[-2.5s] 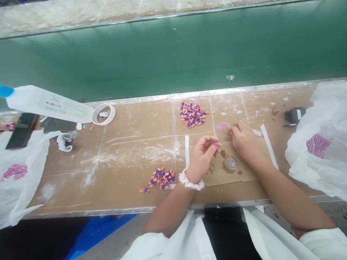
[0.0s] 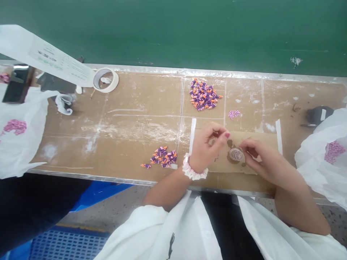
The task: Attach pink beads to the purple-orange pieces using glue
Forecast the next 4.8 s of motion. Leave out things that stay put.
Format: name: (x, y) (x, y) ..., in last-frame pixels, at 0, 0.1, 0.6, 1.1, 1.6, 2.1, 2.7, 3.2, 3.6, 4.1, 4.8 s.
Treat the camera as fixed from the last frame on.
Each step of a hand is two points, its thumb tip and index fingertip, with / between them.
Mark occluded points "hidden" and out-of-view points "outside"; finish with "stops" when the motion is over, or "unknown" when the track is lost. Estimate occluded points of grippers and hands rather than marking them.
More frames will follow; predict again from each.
purple-orange piece: hidden hidden hidden hidden hidden (228, 153) (244, 157) (245, 157) (246, 159) hidden hidden
left hand: (230, 133)/(229, 138) (225, 129)/(225, 133) (221, 129)/(220, 133) (170, 154)/(170, 158) (173, 159)/(172, 162) (230, 145)/(222, 152) (247, 149)/(239, 155) (250, 152)/(241, 157) (251, 154)/(239, 158) (211, 105)/(207, 100) (226, 131)/(222, 123)
right hand: (243, 154)/(239, 151) (243, 154)/(236, 152) (242, 154)/(234, 152) (247, 157)/(244, 154) (246, 155)/(244, 154) (247, 158)/(247, 154) (249, 160)/(249, 159) (250, 160)/(249, 159) (249, 162)/(247, 158) (247, 132)/(242, 126) (238, 128)/(233, 122)

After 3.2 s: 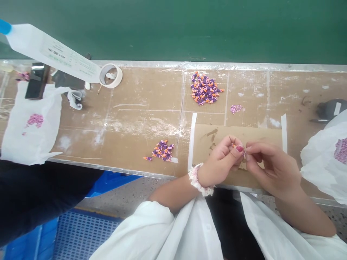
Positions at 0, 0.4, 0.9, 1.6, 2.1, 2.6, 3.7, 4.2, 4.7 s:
left hand: (248, 146)/(239, 152) (249, 149)/(238, 154) (211, 99)/(207, 94) (225, 126)/(222, 118) (228, 130)/(227, 124) (246, 134)/(243, 132) (246, 140)/(244, 146) (247, 142)/(246, 146) (241, 144)/(246, 147)
right hand: (249, 155)/(246, 154) (248, 157)/(245, 154) (248, 127)/(243, 121) (239, 123)/(235, 117) (242, 120)/(238, 122) (250, 126)/(250, 130) (250, 144)/(256, 149) (251, 145)/(256, 150) (248, 145)/(251, 146)

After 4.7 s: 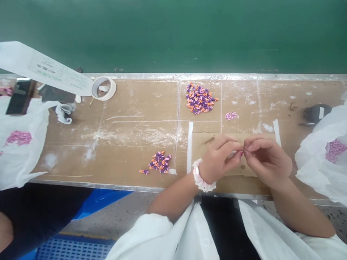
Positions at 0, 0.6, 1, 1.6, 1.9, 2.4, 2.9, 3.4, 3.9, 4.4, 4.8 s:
left hand: (239, 152)/(244, 155) (242, 153)/(243, 153) (242, 153)/(243, 154) (243, 151)/(242, 151) (231, 140)/(231, 142) (224, 133)/(225, 138) (201, 156)/(199, 155) (168, 164)/(167, 163) (177, 154)/(177, 156) (239, 146)/(234, 152) (244, 148)/(238, 149)
right hand: (245, 152)/(249, 154) (245, 152)/(247, 152) (246, 153)/(249, 156) (249, 153)/(254, 154) (248, 157)/(248, 162) (241, 158)/(241, 164) (246, 160)/(248, 162) (245, 161)/(252, 165) (243, 158)/(248, 164) (252, 149)/(263, 151) (250, 150)/(262, 155)

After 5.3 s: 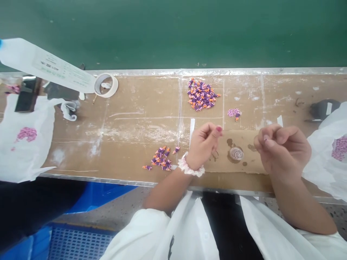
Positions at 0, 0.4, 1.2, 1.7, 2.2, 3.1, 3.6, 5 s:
purple-orange piece: (237, 117) (243, 122) (252, 131) (255, 141) (246, 134) (253, 147) (252, 151) hidden
left hand: (224, 127)/(220, 139) (238, 123)/(234, 119) (247, 133)/(247, 136) (261, 143)/(249, 141) (251, 134)/(246, 131) (261, 144)/(245, 135) (256, 150)/(245, 134) (210, 108)/(207, 102)
right hand: (262, 141)/(278, 147) (281, 136)/(296, 143) (281, 136)/(296, 143) (272, 137)/(286, 143) (267, 139)/(281, 145) (257, 152)/(265, 159) (256, 156)/(263, 158) (233, 127)/(229, 118)

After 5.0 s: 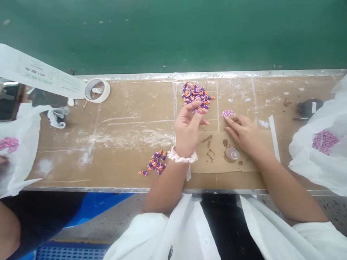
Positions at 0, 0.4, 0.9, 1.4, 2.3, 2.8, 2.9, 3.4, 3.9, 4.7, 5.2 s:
left hand: (205, 110)/(202, 105) (212, 117)/(210, 113) (242, 138)/(242, 138) (244, 139)/(241, 141) (244, 141)/(242, 144) (245, 139)/(241, 145) (245, 139)/(243, 145) (246, 140)/(241, 145) (245, 141)/(239, 146) (247, 142)/(241, 147) (243, 146)/(244, 147)
right hand: (228, 128)/(224, 119) (234, 124)/(231, 127) (243, 135)/(243, 136) (242, 140)/(241, 140) (243, 142)/(244, 141) (243, 142)/(243, 142) (243, 142)/(244, 142) (244, 142)/(244, 144) (243, 143)/(242, 146) (245, 144)/(252, 146) (245, 146)/(253, 145)

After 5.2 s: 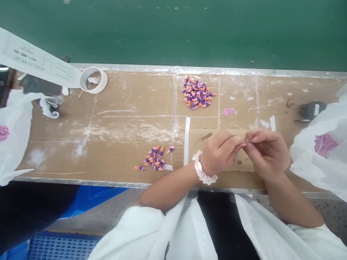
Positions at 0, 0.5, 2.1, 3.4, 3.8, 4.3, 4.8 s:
purple-orange piece: (171, 149) (171, 149) (171, 149) (244, 150) (246, 150) (246, 152) (241, 147)
left hand: (243, 146)/(244, 147) (245, 143)/(243, 144) (170, 153)/(169, 154) (243, 147)/(238, 147) (246, 146)/(237, 147) (245, 152)/(237, 150) (241, 147)/(231, 146)
right hand: (245, 146)/(254, 145) (246, 147)/(250, 145) (240, 161)/(240, 166) (258, 148)/(269, 153) (249, 156)/(255, 161) (251, 157)/(254, 164) (248, 151)/(258, 153)

